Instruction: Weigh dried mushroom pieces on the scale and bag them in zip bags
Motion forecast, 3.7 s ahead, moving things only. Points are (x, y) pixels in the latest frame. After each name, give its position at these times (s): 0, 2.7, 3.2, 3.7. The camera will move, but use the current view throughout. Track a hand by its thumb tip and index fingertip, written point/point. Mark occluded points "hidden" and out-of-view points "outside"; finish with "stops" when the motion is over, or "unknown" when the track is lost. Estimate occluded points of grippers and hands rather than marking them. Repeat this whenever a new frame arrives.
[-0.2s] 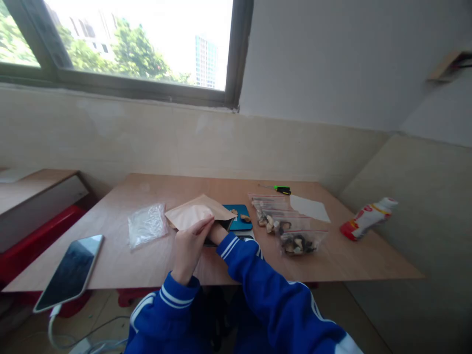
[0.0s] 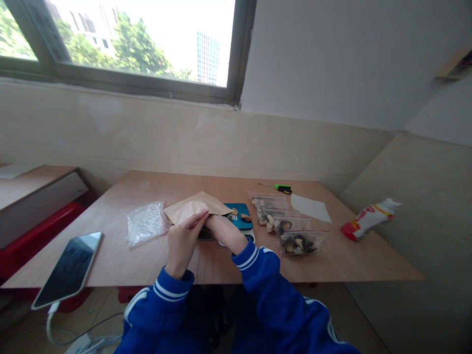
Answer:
curved dried mushroom piece: hidden hidden (205, 216) (235, 198)
left hand: (205, 218)/(206, 212) (210, 222)/(215, 213) (201, 210)/(204, 205) (194, 202)/(197, 199)

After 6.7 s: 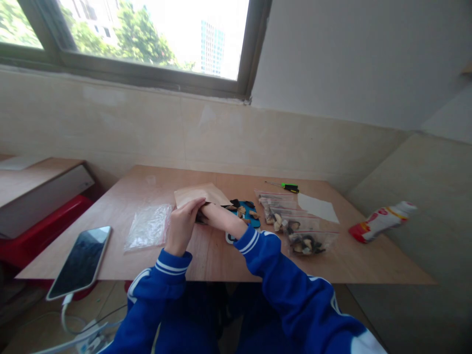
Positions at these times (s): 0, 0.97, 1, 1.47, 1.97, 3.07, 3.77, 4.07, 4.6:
clear zip bag with red seal: (148, 226) (148, 226) (148, 226) (148, 226) (148, 226) (148, 226) (148, 226) (148, 226) (159, 222)
pale dried mushroom slice: hidden (232, 215) (232, 215) (239, 211) hidden (254, 221) stops
left hand: (199, 204)/(205, 200) (197, 198)/(200, 196) (197, 198)/(200, 197) (200, 200)/(203, 197) (200, 200)/(203, 198) (201, 202)/(203, 200) (200, 208)/(204, 206) (195, 220)/(199, 219) (163, 233)/(162, 228)
right hand: (197, 217)/(192, 217) (234, 219)/(226, 212) (234, 219)/(226, 211) (239, 213)/(236, 204) unknown

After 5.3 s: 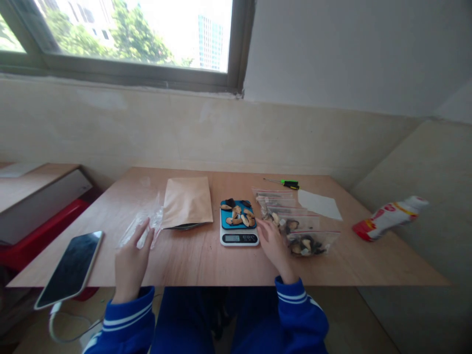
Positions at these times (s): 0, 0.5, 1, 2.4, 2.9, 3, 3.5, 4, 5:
clear zip bag with red seal: (143, 224) (220, 196) (219, 204) (209, 215) (210, 210) (207, 210) stops
pale dried mushroom slice: (248, 219) hidden hidden (251, 211) (245, 201) (227, 207) (214, 211) hidden hidden
tan dried mushroom piece: (236, 211) (236, 211) (236, 211) (236, 211) (236, 211) (236, 211) (236, 211) (234, 215) (214, 214)
left hand: (153, 230)/(147, 221) (216, 231)/(216, 209) (204, 224)/(200, 212) (215, 228)/(211, 220) (219, 227)/(216, 220) (220, 226)/(216, 218) (212, 225)/(206, 221) (208, 224)/(201, 221) (216, 226)/(210, 223)
right hand: (259, 226)/(253, 220) (225, 207)/(222, 210) (233, 212)/(234, 228) (249, 211)/(248, 208) (247, 203)/(243, 197) (227, 206)/(225, 200) (232, 199)/(226, 192) (228, 221)/(229, 205) (213, 212)/(214, 194)

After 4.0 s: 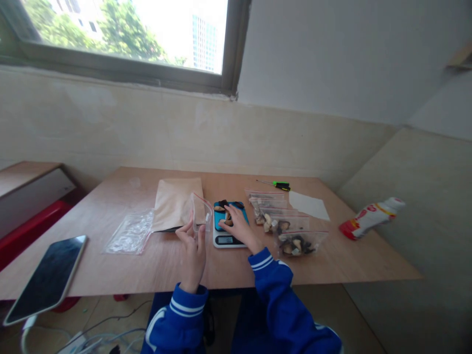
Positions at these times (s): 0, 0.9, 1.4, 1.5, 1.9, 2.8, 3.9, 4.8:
tan dried mushroom piece: (228, 216) (208, 216) hidden hidden hidden hidden hidden hidden
brown oblong dried mushroom piece: hidden hidden (234, 238) (233, 236) (218, 209) hidden hidden hidden
brown dried mushroom strip: hidden hidden (220, 213) (220, 213) (225, 212) (234, 212) (225, 200) hidden
right hand: (221, 222)/(223, 207) (207, 214)/(208, 195) (228, 241)/(228, 236) (228, 240)/(228, 238) (222, 204)/(218, 200) (232, 214)/(232, 207) (221, 204)/(229, 194) (222, 200)/(223, 194)

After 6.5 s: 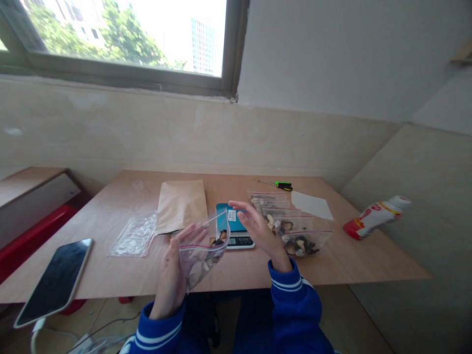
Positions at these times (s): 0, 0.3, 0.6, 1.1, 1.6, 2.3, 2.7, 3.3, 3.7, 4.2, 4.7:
clear zip bag with red seal: (204, 251) (220, 246) (227, 246) (236, 261) (231, 263) (228, 260) (229, 264) (232, 247) (233, 257) (233, 260) (226, 259)
left hand: (175, 236)/(194, 226) (188, 222)/(214, 219) (204, 232)/(207, 232) (208, 238)/(210, 238) (201, 241)/(201, 246) (199, 244)/(199, 246) (204, 250)/(202, 251) (224, 239)/(224, 233) (223, 248)/(222, 247) (231, 249)/(234, 249) (221, 251)/(223, 248)
right hand: (237, 214)/(228, 206) (242, 223)/(238, 227) (254, 227)/(248, 230) (275, 240)/(261, 245) (265, 239)/(249, 242) (247, 243)/(243, 245) (251, 239)/(247, 242) (237, 235)/(233, 240) (246, 240)/(236, 243) (238, 243)/(235, 247) (232, 244)/(229, 242)

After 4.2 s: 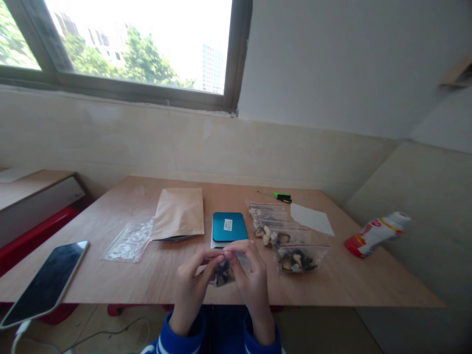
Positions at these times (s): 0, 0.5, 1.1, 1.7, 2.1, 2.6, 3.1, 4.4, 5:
clear zip bag with red seal: (223, 267) (216, 267) (209, 258) (205, 260) (199, 259) (199, 261) (202, 263) (301, 271) (293, 258)
left hand: (222, 256)/(225, 256) (211, 257)/(214, 255) (196, 242)/(200, 234) (190, 241)/(189, 244) (181, 241)/(181, 243) (175, 240)/(176, 244) (174, 240)/(175, 244) (176, 241)/(181, 237) (170, 237)/(172, 232)
right hand: (229, 251)/(225, 254) (222, 250)/(220, 249) (221, 238)/(213, 247) (215, 247)/(216, 256) (215, 251)/(215, 256) (230, 254)/(226, 263) (234, 263)/(230, 268) (311, 267)/(330, 266) (283, 255)/(293, 253)

